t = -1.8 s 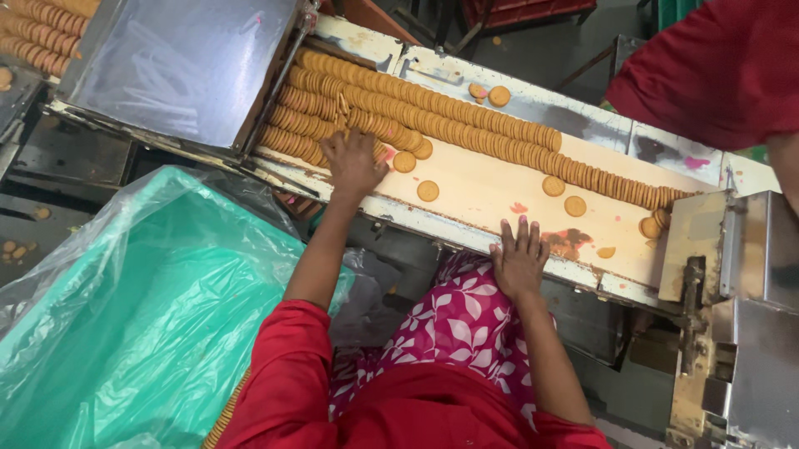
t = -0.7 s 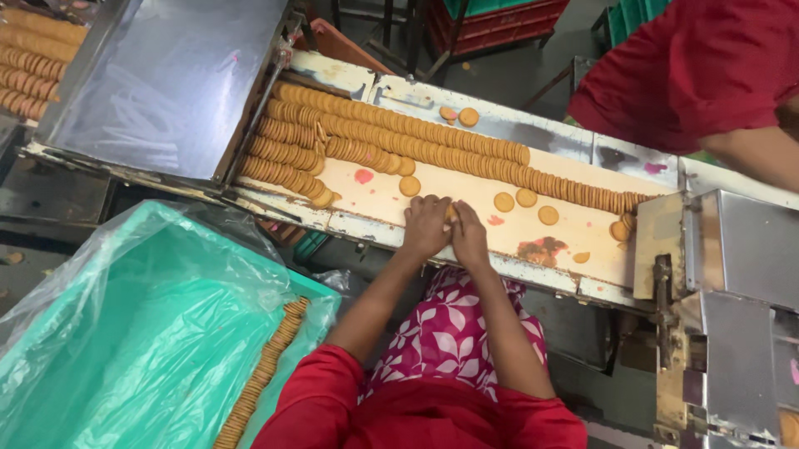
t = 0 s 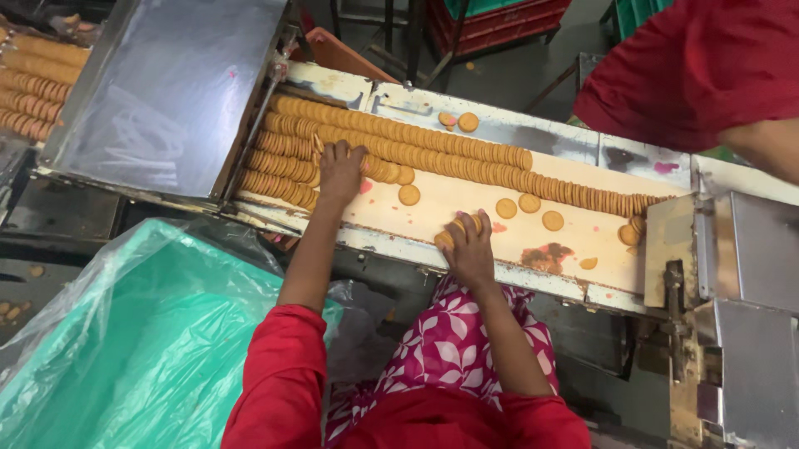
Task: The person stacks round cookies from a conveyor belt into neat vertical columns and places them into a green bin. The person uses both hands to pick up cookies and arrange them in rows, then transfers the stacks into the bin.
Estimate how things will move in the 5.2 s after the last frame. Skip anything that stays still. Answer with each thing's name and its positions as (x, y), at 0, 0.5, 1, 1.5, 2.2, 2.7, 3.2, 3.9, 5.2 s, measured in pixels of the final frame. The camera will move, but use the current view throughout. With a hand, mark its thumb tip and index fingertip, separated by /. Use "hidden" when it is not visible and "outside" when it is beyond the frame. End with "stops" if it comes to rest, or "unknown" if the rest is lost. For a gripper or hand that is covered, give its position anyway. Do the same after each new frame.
short stack of round cookies: (459, 231) (458, 231) (454, 232) (440, 231) (443, 228) (441, 239) (523, 263) outside outside
small bunch of round cookies: (343, 158) (352, 181) (416, 236) (418, 242) (406, 243) hidden hidden hidden hidden
short stack of round cookies: (386, 171) (386, 171) (386, 171) (386, 171) (386, 171) (386, 171) (386, 171) (451, 192) (515, 203)
left hand: (361, 168)/(365, 147) (368, 198)/(377, 171) (416, 249)/(424, 221) (422, 256)/(418, 213) (409, 250)/(403, 220) (377, 201)/(377, 171) (362, 185)/(344, 162) (417, 183)/(389, 166) (431, 181)/(411, 155)
right hand: (440, 243)/(449, 225) (439, 244)/(448, 225) (437, 239)/(447, 222) (421, 245)/(431, 217) (423, 243)/(432, 219) (428, 252)/(432, 229) (517, 271)/(529, 248) outside outside

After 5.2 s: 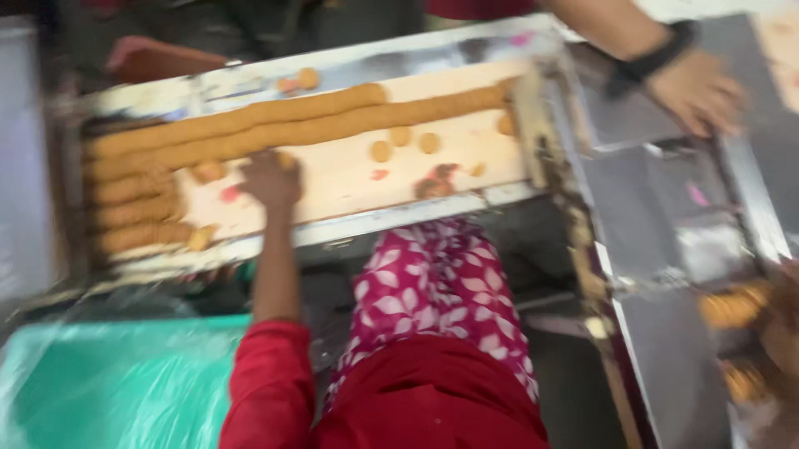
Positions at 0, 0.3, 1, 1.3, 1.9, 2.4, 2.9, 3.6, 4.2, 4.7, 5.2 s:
short stack of round cookies: (734, 306) (754, 300) outside hidden hidden hidden hidden hidden hidden hidden hidden
short stack of round cookies: (282, 166) (293, 177) (326, 213) (367, 254) (329, 245) (346, 253) (390, 187) (398, 191) (364, 191) (360, 186) (409, 199)
left hand: (295, 160)/(261, 146) (266, 166)/(247, 155) (288, 207)/(306, 190) (347, 240)/(365, 222) (326, 240)/(334, 225) (326, 241)/(324, 225) (219, 244)/(172, 224) (190, 224)/(162, 217) (375, 197)/(355, 173) (357, 209)/(344, 171) (349, 193)/(343, 175)
right hand: (746, 285)/(752, 257) outside outside (436, 238)/(431, 223) (369, 224)/(362, 212) (361, 244)/(358, 234) (397, 191)/(399, 170) (403, 197)/(404, 172) (376, 190)/(373, 170) (350, 195)/(354, 169) (407, 210)/(404, 179)

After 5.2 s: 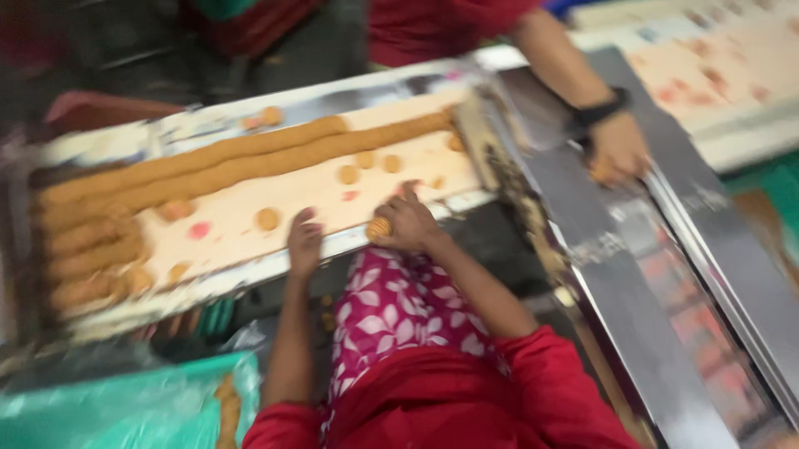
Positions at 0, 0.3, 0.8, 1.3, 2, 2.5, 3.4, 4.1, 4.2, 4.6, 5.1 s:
short stack of round cookies: (381, 228) (591, 179) (623, 215) (663, 259) hidden hidden hidden hidden hidden hidden hidden
single round cookie: hidden hidden hidden hidden hidden hidden (129, 287) (129, 287) (129, 287) (161, 263) (296, 208)
left hand: (318, 228)/(312, 211) (313, 230)/(304, 214) (311, 233)/(305, 220) (312, 230)/(306, 218) (262, 275)/(259, 262) (143, 286)/(133, 273) outside (145, 403)/(131, 398) (143, 354)/(134, 346) (214, 263)/(168, 256) (233, 253)/(198, 235)
right hand: (379, 239)/(374, 210) (589, 193)/(603, 162) (628, 220)/(631, 200) (730, 230)/(732, 212) (364, 242)/(354, 220) (359, 240)/(359, 209) (347, 243)/(354, 208) (367, 234)/(375, 199) (368, 235)/(377, 198) stops

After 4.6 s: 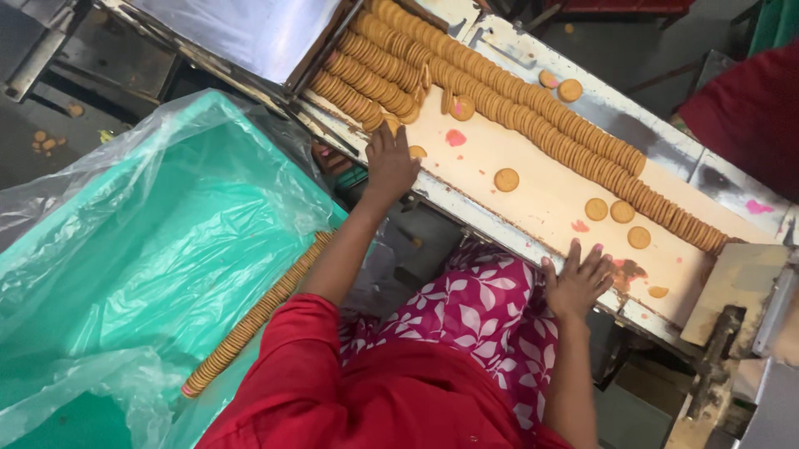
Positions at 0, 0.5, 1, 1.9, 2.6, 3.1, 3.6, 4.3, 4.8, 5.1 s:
single round cookie: (391, 126) (519, 176) stops
broken half cookie: (416, 152) (522, 196) stops
short stack of round cookies: hidden hidden (365, 113) (365, 122) (386, 128) (463, 173) (472, 170) outside outside outside
short stack of round cookies: hidden hidden hidden (337, 100) (359, 110) (431, 158) (433, 157) (449, 148) (485, 156) (611, 248)
left hand: (420, 161)/(401, 126) (443, 169)/(438, 134) (381, 120)/(347, 86) (373, 123)/(336, 74) (363, 133)/(361, 97) (422, 168)/(436, 136) (441, 184)/(450, 149) (447, 166)/(460, 145) (488, 181)/(497, 146) (605, 269)/(626, 232)
right hand: (545, 261)/(578, 241) (548, 260)/(582, 243) (552, 266)/(587, 249) (375, 145)/(382, 114) (385, 163)/(412, 127) (458, 193)/(484, 165) (444, 183)/(461, 156) outside outside outside

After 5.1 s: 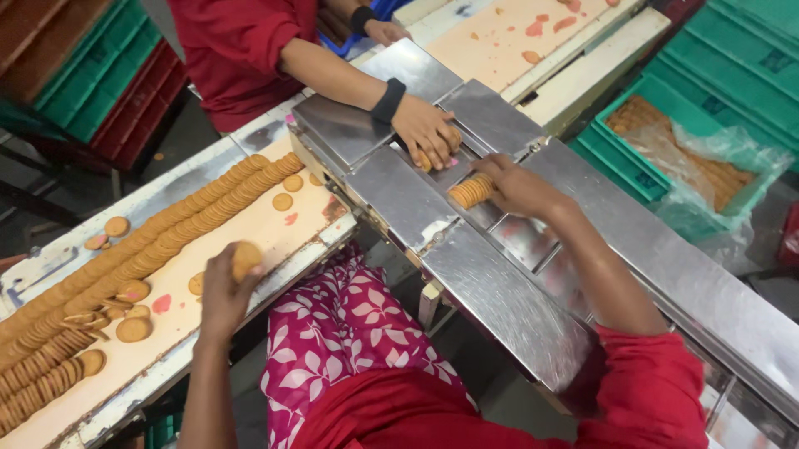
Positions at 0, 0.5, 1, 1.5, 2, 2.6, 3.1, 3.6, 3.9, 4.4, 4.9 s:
short stack of round cookies: (472, 190) (673, 250) (673, 250) (673, 250) hidden hidden hidden hidden hidden hidden hidden
short stack of round cookies: (243, 259) (407, 202) (511, 176) (531, 214) (574, 279) hidden hidden hidden hidden hidden hidden
short stack of round cookies: hidden hidden hidden hidden hidden (161, 315) (209, 273) (198, 322) (174, 332) (139, 331) (158, 321)
short stack of round cookies: hidden hidden hidden hidden hidden (111, 344) (111, 344) (111, 344) (111, 344) (95, 356) (118, 351)
left hand: (262, 269)/(236, 243) (419, 218)/(405, 181) (514, 196)/(501, 158) (488, 246)/(486, 206) (367, 318)/(362, 298) (241, 413)/(232, 394) (206, 310)/(178, 300) (205, 320)/(210, 312) (181, 321)/(181, 316) (155, 337)/(131, 323) (118, 375)/(101, 357)
right hand: (490, 195)/(469, 164) (572, 198)/(566, 167) (526, 166)/(518, 149) (553, 198)/(542, 181) (546, 216)/(537, 198) (205, 318)/(184, 296) (242, 256)/(233, 256) (213, 319)/(207, 302) (200, 327)/(188, 313) (182, 329)/(167, 309) (208, 313)/(187, 289)

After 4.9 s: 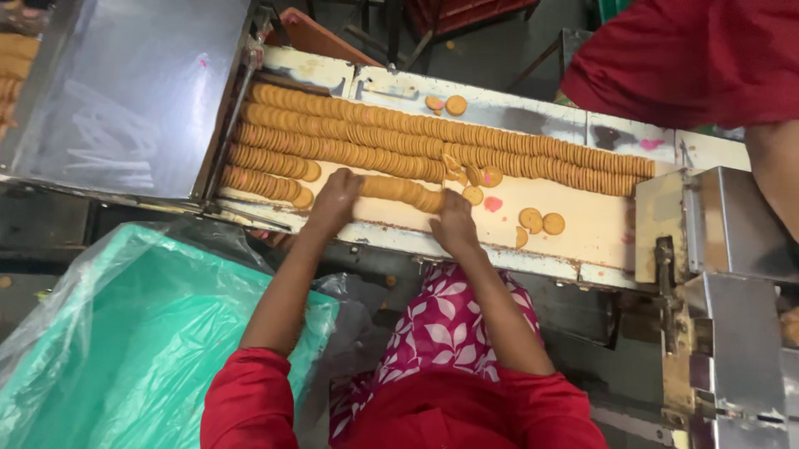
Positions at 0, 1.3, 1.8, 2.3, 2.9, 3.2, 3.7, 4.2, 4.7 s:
short stack of round cookies: (423, 197) (555, 203) outside outside outside outside hidden hidden hidden
short stack of round cookies: (381, 187) (413, 199) (479, 210) outside outside outside hidden hidden hidden
row of round cookies: hidden hidden hidden hidden hidden (474, 163) (474, 163) (473, 167) (456, 177)
left hand: (355, 197)/(360, 175) (415, 209)/(417, 184) (472, 224)/(471, 188) outside outside (629, 359)/(641, 327) (477, 209)/(472, 186) (472, 188)/(480, 166) (413, 177)/(431, 160)
right hand: (434, 215)/(442, 186) (537, 214)/(558, 179) outside outside outside (661, 259)/(655, 243) (504, 208)/(498, 194) (491, 193)/(495, 171) (480, 207)/(482, 173)

